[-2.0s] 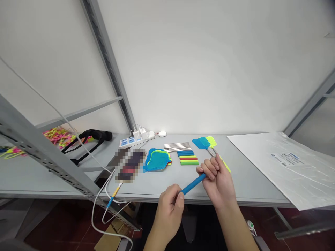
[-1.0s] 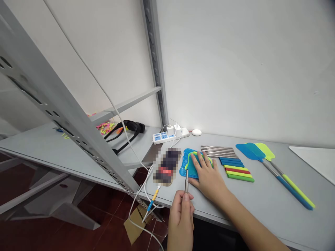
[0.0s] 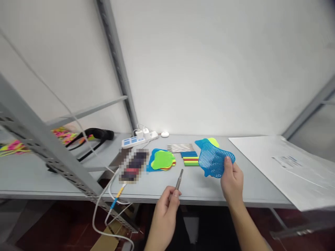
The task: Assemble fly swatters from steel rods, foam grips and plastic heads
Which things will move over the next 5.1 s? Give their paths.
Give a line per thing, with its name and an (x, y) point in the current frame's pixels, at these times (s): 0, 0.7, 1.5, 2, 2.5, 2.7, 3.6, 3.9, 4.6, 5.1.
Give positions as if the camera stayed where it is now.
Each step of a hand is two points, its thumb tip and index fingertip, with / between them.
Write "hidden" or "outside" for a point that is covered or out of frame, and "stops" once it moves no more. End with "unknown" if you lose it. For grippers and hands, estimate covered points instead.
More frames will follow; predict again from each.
blue plastic swatter head: (215, 160) (260, 185) (268, 192) (259, 195) (250, 198) (258, 208) outside outside outside outside
steel rod with blue grip: (178, 185) (227, 217) (224, 231) (214, 220) (209, 217) (211, 217) (199, 206) (207, 209) (178, 217) (190, 205)
left hand: (180, 192)/(181, 199) (227, 224)/(228, 237) (225, 237)/outside (215, 229)/(217, 227) (213, 225)/(215, 225) (211, 223)/(209, 230) (188, 209)/(191, 208) (197, 214)/(199, 208) (194, 201)/(194, 227) (170, 193)/(161, 216)
right hand: (227, 158)/(217, 162) (284, 192)/(267, 187) (251, 205)/(251, 213) (243, 204)/(252, 219) (220, 206)/(219, 221) (224, 205)/(228, 226) (247, 201)/(251, 222) (237, 203)/(239, 227) (232, 210)/(239, 238) (279, 196)/(293, 224)

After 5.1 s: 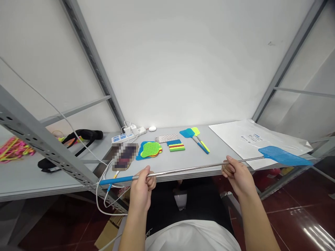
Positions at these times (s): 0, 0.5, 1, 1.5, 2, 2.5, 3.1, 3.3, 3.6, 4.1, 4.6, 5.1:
blue plastic swatter head: (283, 155) (281, 154) (291, 159) (284, 153) (289, 154) (261, 162) (245, 159) (214, 167) (213, 168) (236, 161) (200, 123) (198, 130)
steel rod with blue grip: (165, 173) (162, 173) (162, 176) (165, 174) (172, 175) (173, 175) (161, 177) (163, 177) (172, 176) (190, 175) (207, 145) (205, 140)
left hand: (150, 167)/(144, 183) (133, 167)/(136, 183) (132, 168)/(135, 184) (127, 169)/(133, 176) (108, 177)/(116, 186) (135, 173)/(138, 180) (108, 180)/(108, 189) (137, 175)/(138, 186) (159, 170)/(163, 178) (181, 179)/(179, 186) (193, 163)/(194, 173) (184, 155)/(184, 160)
right hand: (226, 157)/(234, 173) (231, 155)/(231, 168) (212, 160)/(215, 177) (220, 157)/(221, 169) (226, 158)/(225, 168) (197, 168)/(197, 178) (236, 158)/(224, 153) (207, 167)/(197, 161) (200, 168)/(190, 161) (211, 164)/(204, 160) (205, 149)/(206, 145) (205, 141)/(206, 142)

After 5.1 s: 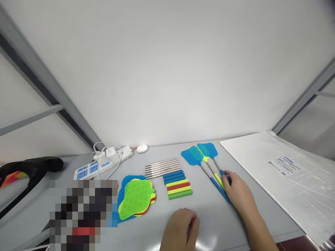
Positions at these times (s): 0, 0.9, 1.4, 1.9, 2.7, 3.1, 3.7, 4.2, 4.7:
blue plastic swatter head: (207, 150) (214, 149) (211, 150) (211, 153) stops
steel rod with blue grip: (222, 172) (224, 175) (222, 175) (221, 179) stops
green foam grip: (180, 195) (180, 195) (180, 195) (180, 195) (180, 195) (185, 202) (186, 204) (168, 221) (174, 219)
telescopic steel rod: hidden hidden hidden hidden hidden (157, 165) (158, 163) (209, 167) (198, 190)
assembled blue fly swatter: (206, 172) (207, 170) (206, 169) (200, 168) stops
left hand: (197, 219)/(197, 227) (229, 205)/(223, 187) (231, 201)/(225, 192) (228, 206)/(228, 201) (181, 224)/(185, 215) (180, 221)/(181, 210) (180, 223)/(182, 219) (167, 224)/(164, 209) (173, 219)/(175, 214)
right hand: (224, 176)/(222, 173) (228, 182)/(223, 174) (227, 186)/(222, 180) (232, 185)/(228, 181) (171, 181)/(172, 185) (159, 165)/(160, 166) (157, 164)/(157, 159) (205, 170)/(206, 168) (187, 192)/(192, 195)

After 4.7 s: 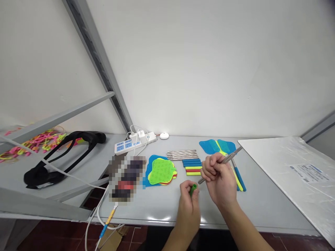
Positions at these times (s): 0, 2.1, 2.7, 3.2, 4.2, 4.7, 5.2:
green foam grip: (193, 190) (192, 188) (193, 191) (197, 193) (206, 199) (219, 212) (211, 207)
telescopic steel rod: (222, 164) (197, 170) (196, 175) (202, 192) (193, 188) (221, 180) (203, 197)
green plastic swatter head: (162, 171) (162, 171) (162, 171) (162, 171) (162, 173) (196, 189) (174, 190)
left hand: (194, 187)/(195, 185) (200, 181)/(202, 175) (200, 180)/(204, 176) (182, 196)/(188, 178) (157, 187)/(160, 179) (180, 204)/(194, 196) (185, 197)/(181, 186)
right hand: (212, 165)/(217, 167) (189, 163)/(197, 177) (188, 168)/(195, 181) (191, 188)/(188, 192) (197, 195)/(194, 193) (211, 185)/(203, 183) (200, 201)/(196, 189)

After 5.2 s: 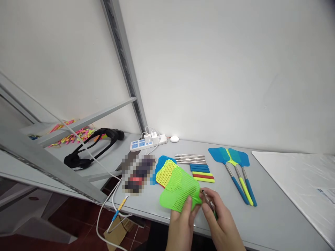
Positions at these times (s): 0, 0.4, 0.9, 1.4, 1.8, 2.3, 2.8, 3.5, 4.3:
green foam grip: (215, 212) hidden hidden hidden hidden hidden hidden (300, 205) (267, 203)
telescopic steel rod: (207, 199) (195, 201) (197, 203) (193, 202) (190, 197) (193, 183) (187, 179) (184, 169) (208, 176)
green plastic swatter head: (180, 189) (160, 182) (166, 185) (171, 176) (153, 177) (140, 160) (110, 150) (116, 145) (154, 148)
left hand: (189, 196)/(186, 186) (172, 186)/(172, 177) (183, 193)/(183, 186) (187, 195)/(194, 194) (177, 189)/(181, 186) (172, 173)/(178, 173) (149, 159)/(155, 165) (139, 155)/(149, 155) (172, 155)/(179, 150)
right hand: (203, 201)/(201, 191) (203, 211)/(195, 203) (206, 213)/(197, 202) (197, 203)/(190, 212) (200, 203)/(197, 209) (225, 202)/(227, 206) (248, 207)/(258, 214) (287, 208)/(287, 205) (256, 205)/(256, 207)

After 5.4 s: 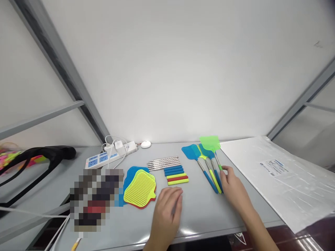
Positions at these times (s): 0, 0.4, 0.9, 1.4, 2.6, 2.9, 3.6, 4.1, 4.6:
green foam grip: (222, 172) (212, 172) (214, 179) (215, 185) stops
telescopic steel rod: (218, 160) (206, 162) (205, 165) stops
green plastic swatter head: (210, 144) (196, 147) (195, 149) stops
yellow foam grip: (178, 182) (178, 182) (178, 182) (178, 182) (171, 195) (169, 197) (172, 195) stops
telescopic steel rod: hidden hidden (163, 158) (163, 158) (163, 158) (160, 158) (173, 164) (164, 170) (165, 183)
left hand: (179, 200)/(184, 193) (162, 198)/(165, 193) (163, 198)/(166, 193) (158, 201)/(162, 195) (171, 191)/(175, 189) (169, 193)/(174, 194) (171, 195)/(175, 198) (173, 195)/(176, 186) (174, 195)/(176, 182)
right hand: (221, 171)/(220, 170) (209, 169)/(210, 170) (212, 177)/(213, 178) (190, 183)/(190, 182) (170, 156)/(169, 159) (161, 159)/(161, 154) (167, 167)/(169, 167) (156, 177)/(156, 178) (158, 179)/(156, 185)

